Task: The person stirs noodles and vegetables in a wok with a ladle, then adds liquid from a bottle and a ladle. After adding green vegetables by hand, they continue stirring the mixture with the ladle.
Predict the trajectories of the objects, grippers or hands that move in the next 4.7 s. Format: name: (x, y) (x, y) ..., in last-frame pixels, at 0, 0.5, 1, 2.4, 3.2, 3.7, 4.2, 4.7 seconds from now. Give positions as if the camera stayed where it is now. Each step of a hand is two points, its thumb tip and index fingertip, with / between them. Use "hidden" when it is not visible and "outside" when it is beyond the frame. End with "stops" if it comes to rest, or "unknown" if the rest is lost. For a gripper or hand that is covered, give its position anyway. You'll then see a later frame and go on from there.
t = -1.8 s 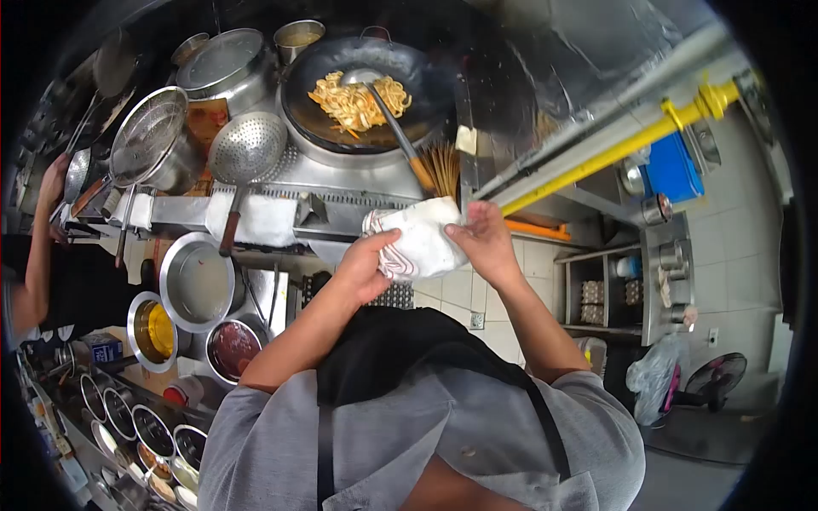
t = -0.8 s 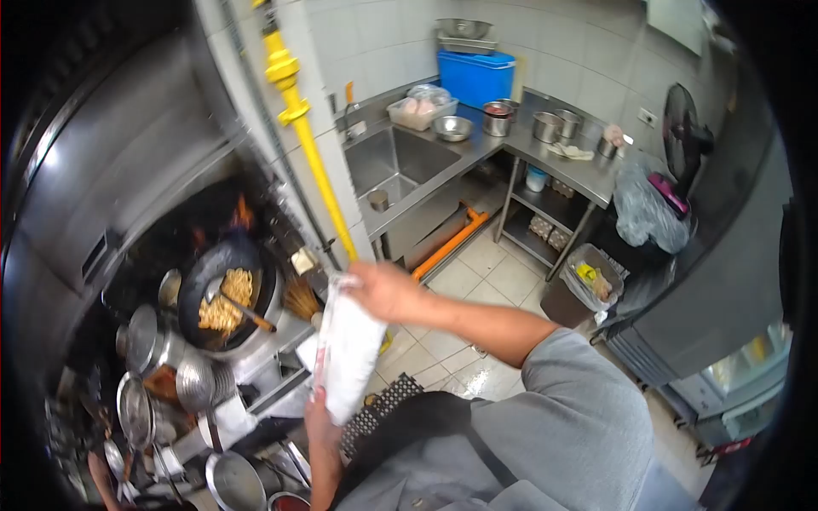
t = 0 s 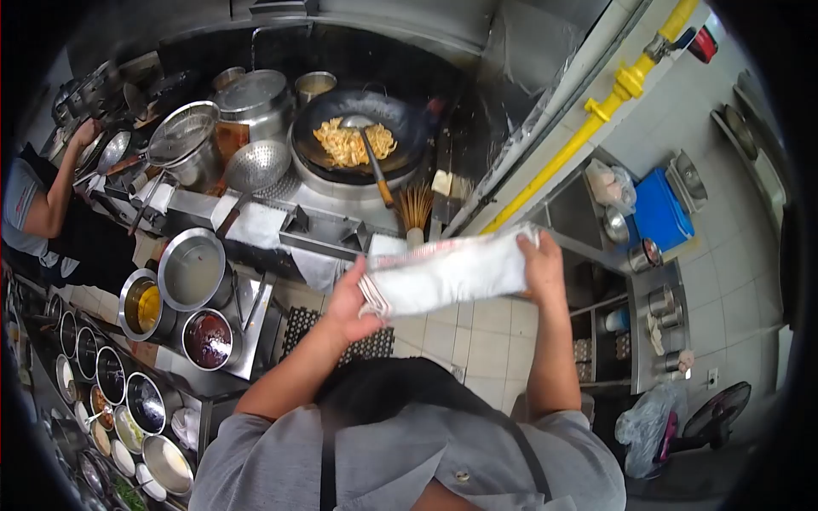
white towel with red stripes: (447, 273) (407, 287) (387, 280) (351, 188) (346, 186) (345, 184) (341, 189) (344, 209)
metal ladle with wooden grip: (372, 156) (372, 156) (372, 156) (391, 176) (375, 157) (392, 172) (384, 163) (378, 144)
left hand: (362, 256)/(400, 259) (387, 261)/(416, 261) (370, 268)/(379, 272) (356, 172)/(354, 170) (349, 168)/(351, 171) (348, 169)/(349, 168) (343, 172)/(346, 171) (342, 193)/(350, 194)
right hand: (522, 238)/(520, 235) (425, 272)/(429, 258) (398, 269)/(397, 264) (435, 204)/(427, 175) (397, 176)/(399, 161) (428, 192)/(423, 172) (412, 179)/(412, 160) (397, 164)/(402, 148)

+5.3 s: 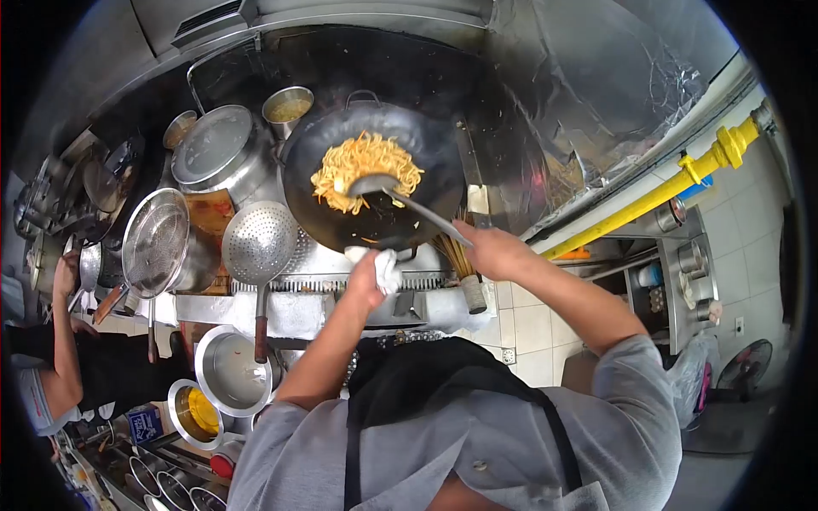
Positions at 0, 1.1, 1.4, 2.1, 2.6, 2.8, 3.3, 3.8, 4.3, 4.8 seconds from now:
white towel with red stripes: (385, 271) (385, 271) (393, 285) (392, 318) (396, 258) (340, 287) (297, 298) (300, 307) stops
black wok: (372, 176) (372, 177) (368, 183) (370, 197) (366, 171) stops
metal ladle with wooden grip: (419, 211) (420, 211) (429, 217) (405, 192) (406, 215) (421, 193) (426, 191) (391, 209) (354, 245) (375, 220)
left hand: (383, 252)/(388, 255) (380, 249)/(383, 256) (380, 262)/(386, 265) (376, 287)/(384, 284) (373, 234)/(380, 238) (331, 262)/(340, 270) (299, 332)/(251, 325) outside outside outside
right hand: (473, 256)/(462, 226) (475, 260)/(464, 228) (492, 268)/(480, 231) (459, 245)/(453, 210) (466, 276)/(460, 240) (462, 258)/(460, 224) (452, 233)/(449, 213) (411, 221)/(416, 224) (364, 239)/(365, 255) (387, 247)/(390, 241)

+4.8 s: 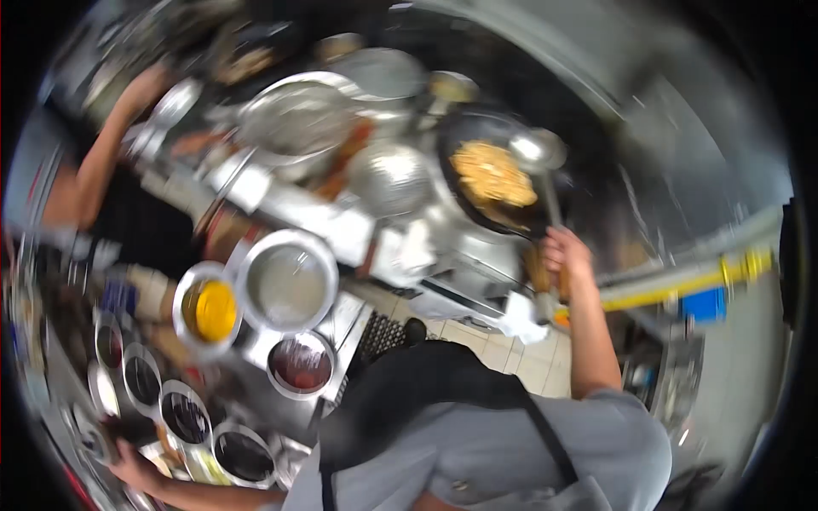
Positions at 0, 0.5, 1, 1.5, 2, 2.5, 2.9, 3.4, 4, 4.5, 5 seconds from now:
metal ladle with wooden grip: (552, 207) (593, 217) (601, 211) (600, 204) (598, 206) (592, 205) (589, 204) (589, 206) (565, 207) (579, 211) (562, 223)
dark sauce squeeze bottle: (109, 441) (499, 163) (531, 157) (526, 153) (552, 145) (523, 151) (521, 149) (523, 154) (371, 232) (482, 192) (324, 317)
left hand: (120, 436)/(104, 417) (494, 180)/(482, 148) (526, 169)/(512, 143) (516, 168)/(507, 138) (544, 149)/(539, 129) (511, 167)/(503, 140) (510, 167)/(503, 142) (529, 155)/(516, 135) (351, 228)/(321, 200) (480, 197)/(475, 169) (350, 308)/(295, 226)
right hand: (553, 229)/(552, 227) (606, 260)/(595, 243) (614, 246)/(603, 234) (614, 246)/(607, 235) (613, 250)/(602, 237) (606, 248)/(595, 235) (603, 245)/(595, 236) (601, 248)/(593, 237) (560, 239)/(565, 224) (584, 252)/(580, 237) (573, 252)/(571, 248)

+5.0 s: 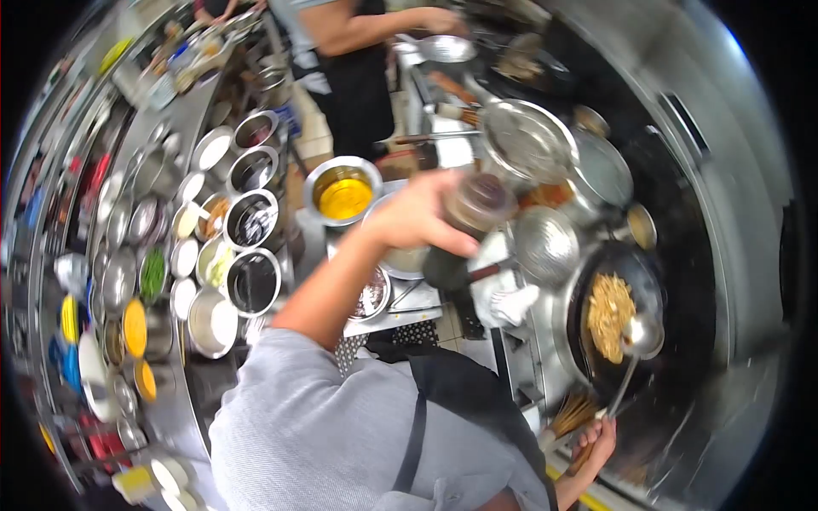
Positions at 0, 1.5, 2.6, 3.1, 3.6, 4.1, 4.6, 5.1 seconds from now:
white towel with red stripes: (514, 304) (525, 306) (545, 387) (562, 380) (573, 372) (577, 358) (583, 355) (577, 381)
black wok: (622, 317) (622, 317) (609, 337) (616, 332) (619, 330) (620, 326) (622, 320) (612, 336)
metal ladle with wooden grip: (622, 386) (628, 373) (599, 378) (593, 385) (588, 391) (634, 388) (634, 361) (605, 389)
left hand: (472, 253)/(486, 186) (524, 316)/(522, 298) (559, 377)/(562, 382) (577, 367)/(579, 379) (589, 363)/(588, 373) (590, 351)/(592, 358) (594, 345)/(593, 355) (591, 368)/(596, 377)
right hand: (608, 414)/(609, 411) (627, 393)/(627, 392) (597, 433)/(615, 414) (595, 445)/(612, 424) (588, 450)/(607, 430) (630, 420)/(638, 412) (633, 375)/(635, 370) (600, 449)/(619, 430)

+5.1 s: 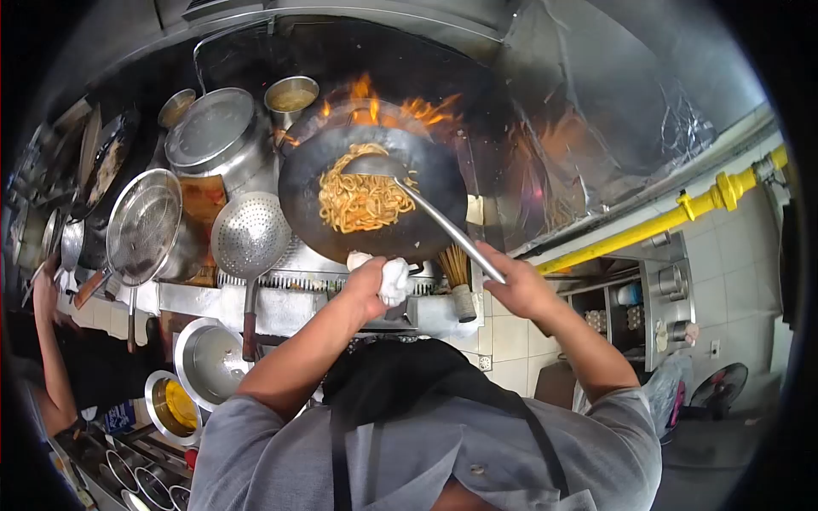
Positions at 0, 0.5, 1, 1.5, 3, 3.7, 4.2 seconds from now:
white towel with red stripes: (391, 278) (387, 300) (389, 300) (373, 272) (352, 272) (363, 326) (435, 394)
black wok: (372, 192) (374, 193) (370, 196) (368, 181) (369, 169) stops
metal ladle with wooden grip: (435, 213) (425, 213) (424, 230) (444, 252) (403, 184) stops
left hand: (385, 251)/(398, 251) (382, 287)/(389, 284) (382, 281)/(395, 281) (368, 249)/(384, 253) (353, 254)/(359, 261) (375, 303)/(379, 312) (440, 376)/(444, 382)
right hand: (491, 280)/(481, 244) (472, 275)/(461, 242) (478, 287)/(465, 252) (503, 311)/(493, 270) (329, 199)/(350, 205) (673, 464)/(616, 483) (597, 371)/(594, 358)

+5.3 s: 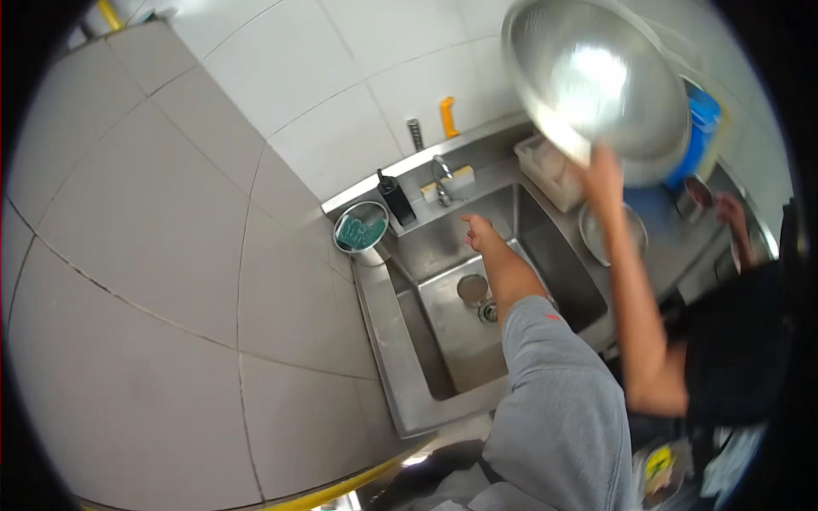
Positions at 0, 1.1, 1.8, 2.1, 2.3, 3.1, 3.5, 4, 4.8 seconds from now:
white towel with red stripes: hidden hidden outside outside (237, 482) (241, 493) (248, 501) (265, 497) (254, 500)
black wok: (251, 400) (251, 400) (251, 400) (251, 400) (251, 400) (245, 422) (245, 423) (258, 415) (253, 422)
metal ladle with wooden grip: (267, 408) (267, 408) (267, 408) (265, 406) (278, 387) (290, 465) (289, 434) (272, 411) (288, 445)
left hand: (442, 425)/(451, 426) outside outside outside/(244, 509) (227, 471)/(234, 473) (235, 481)/(233, 484) (240, 488)/(239, 492) (256, 486)/(261, 487) (246, 489)/(250, 489)
right hand: (461, 214)/(469, 216) (433, 303)/(437, 305) (405, 510)/(412, 508) (248, 491)/(243, 482) (253, 456)/(250, 445) outside (242, 503)/(242, 489) (234, 488)/(233, 473) outside/(236, 496)

